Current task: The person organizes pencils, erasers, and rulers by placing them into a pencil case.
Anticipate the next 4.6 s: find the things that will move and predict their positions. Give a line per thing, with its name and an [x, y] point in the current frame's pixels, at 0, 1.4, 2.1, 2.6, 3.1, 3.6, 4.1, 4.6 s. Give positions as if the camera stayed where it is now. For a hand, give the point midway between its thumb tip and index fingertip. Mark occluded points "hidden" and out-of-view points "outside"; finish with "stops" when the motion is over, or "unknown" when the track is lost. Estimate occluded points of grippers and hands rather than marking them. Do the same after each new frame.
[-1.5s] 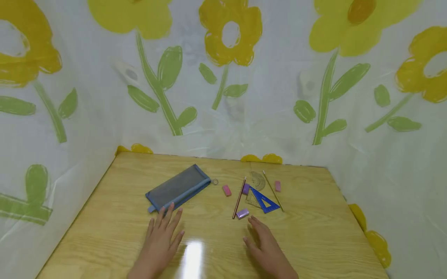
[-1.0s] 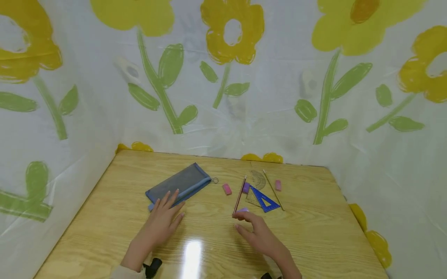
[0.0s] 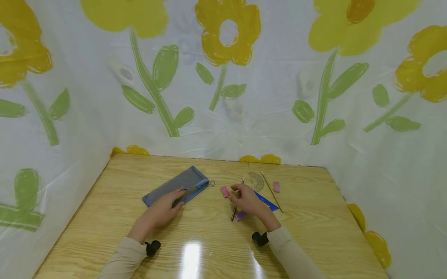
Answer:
blue mesh pencil case: [176, 188] [188, 194] [193, 195] [195, 197] [195, 196] [196, 197] stops
bright pink eraser: [225, 191] [223, 195] [223, 192] [223, 190] [219, 189] [216, 188] [212, 184] [210, 182]
left hand: [183, 198] [181, 188] [185, 189] [187, 190] stops
right hand: [228, 194] [222, 197] [220, 194] [221, 192] [218, 191] [215, 189] [211, 185] [209, 182]

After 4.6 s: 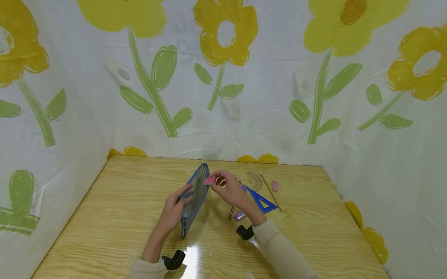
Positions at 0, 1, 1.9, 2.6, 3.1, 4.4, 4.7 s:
bright pink eraser: [209, 181] [196, 190] [196, 189] [202, 190] stops
right hand: [208, 181] [207, 175] [215, 180] [230, 186] [236, 187] [228, 194] [228, 193]

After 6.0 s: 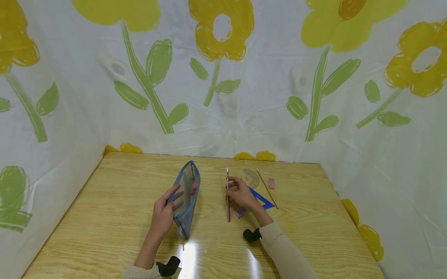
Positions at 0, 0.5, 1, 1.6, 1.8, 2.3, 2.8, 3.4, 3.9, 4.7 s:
red pencil: [228, 195] [226, 191] [223, 186] [219, 180] [216, 179] [203, 179] [193, 182] [188, 187] [187, 189] [187, 190]
right hand: [225, 186] [224, 181] [223, 177] [218, 173] [216, 172] [203, 175] [191, 177] [188, 180] [201, 183] [228, 209]

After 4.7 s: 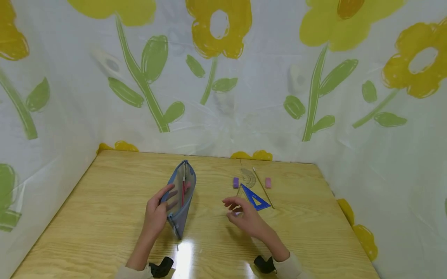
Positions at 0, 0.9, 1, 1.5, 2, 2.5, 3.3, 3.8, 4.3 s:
light purple eraser: [238, 213] [237, 212] [237, 212] [235, 210] [231, 205] [219, 200] [201, 190] [193, 187] [192, 188]
right hand: [223, 209] [236, 214] [236, 215] [235, 214] [230, 210] [217, 204] [199, 195] [192, 192] [192, 192]

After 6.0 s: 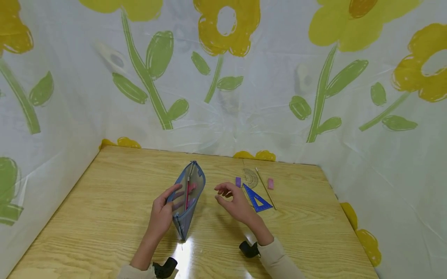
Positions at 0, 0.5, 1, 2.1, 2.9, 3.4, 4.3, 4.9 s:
dark purple eraser: [238, 182] [238, 182] [238, 182] [233, 182] [230, 181] [218, 184] [198, 193] [192, 201]
right hand: [214, 194] [221, 197] [234, 190] [232, 185] [228, 184] [215, 187] [195, 198] [188, 204]

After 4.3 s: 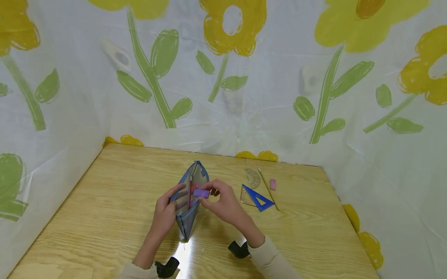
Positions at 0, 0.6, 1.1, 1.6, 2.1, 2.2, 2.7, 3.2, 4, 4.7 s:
blue mesh pencil case: [190, 200] [190, 200] [190, 200] [190, 200] [190, 200] [191, 201] [198, 202] [200, 202] [187, 201] [186, 202]
dark purple eraser: [201, 193] [196, 200] [191, 203] [194, 204] [194, 204] [194, 204] [198, 206] [198, 206] [191, 203] [190, 204]
left hand: [177, 194] [178, 193] [179, 194] [178, 193] [178, 193] [178, 193] [188, 195] [188, 195] [172, 193] [172, 194]
right hand: [198, 197] [191, 203] [188, 207] [187, 208] [191, 206] [194, 206] [218, 206] [230, 206] [238, 207] [246, 205]

